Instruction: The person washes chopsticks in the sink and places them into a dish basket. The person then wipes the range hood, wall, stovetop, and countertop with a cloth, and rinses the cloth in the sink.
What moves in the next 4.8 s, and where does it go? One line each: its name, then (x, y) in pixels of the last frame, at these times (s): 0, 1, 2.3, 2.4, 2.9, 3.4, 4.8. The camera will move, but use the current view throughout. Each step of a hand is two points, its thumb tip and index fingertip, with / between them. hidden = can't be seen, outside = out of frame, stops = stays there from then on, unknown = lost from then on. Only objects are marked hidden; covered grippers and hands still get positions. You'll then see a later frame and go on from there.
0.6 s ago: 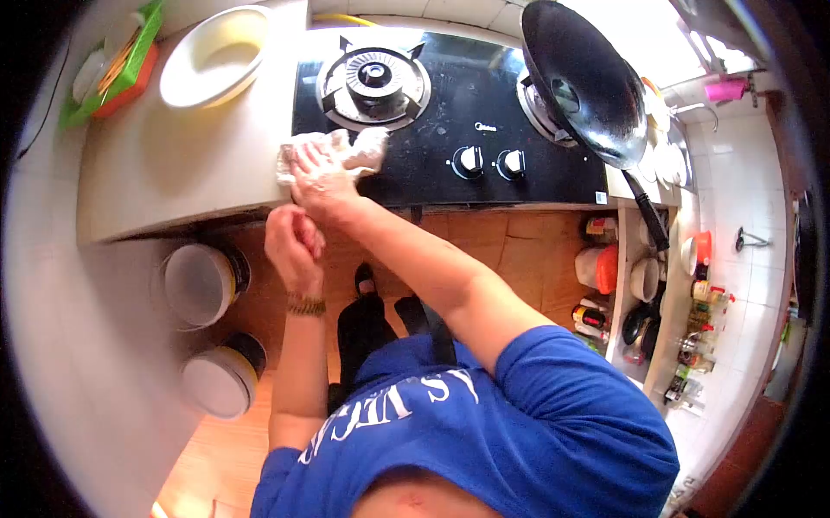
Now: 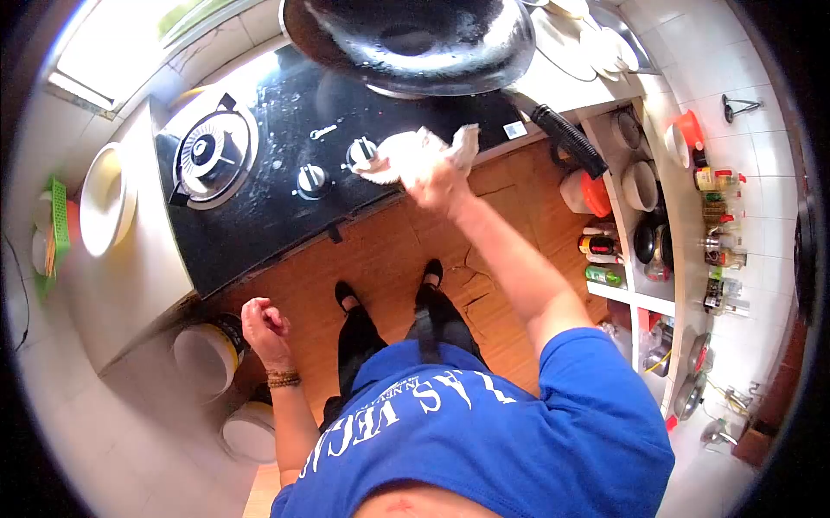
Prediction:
beige cleaning cloth: (418, 153) (525, 68) (489, 27) (533, 56) (634, 104) (671, 85) (633, 32)
left hand: (249, 302)/(265, 304) (438, 199)/(445, 202) (563, 28)/(556, 31) (548, 12)/(533, 17) (548, 6)/(526, 27) (629, 10)/(620, 9) (632, 32)/(624, 26)
right hand: (405, 176)/(402, 158) (483, 55)/(474, 45) (480, 34)/(471, 18) (523, 63)/(507, 51) (640, 108)/(633, 103) (681, 87)/(670, 80) (641, 33)/(635, 30)

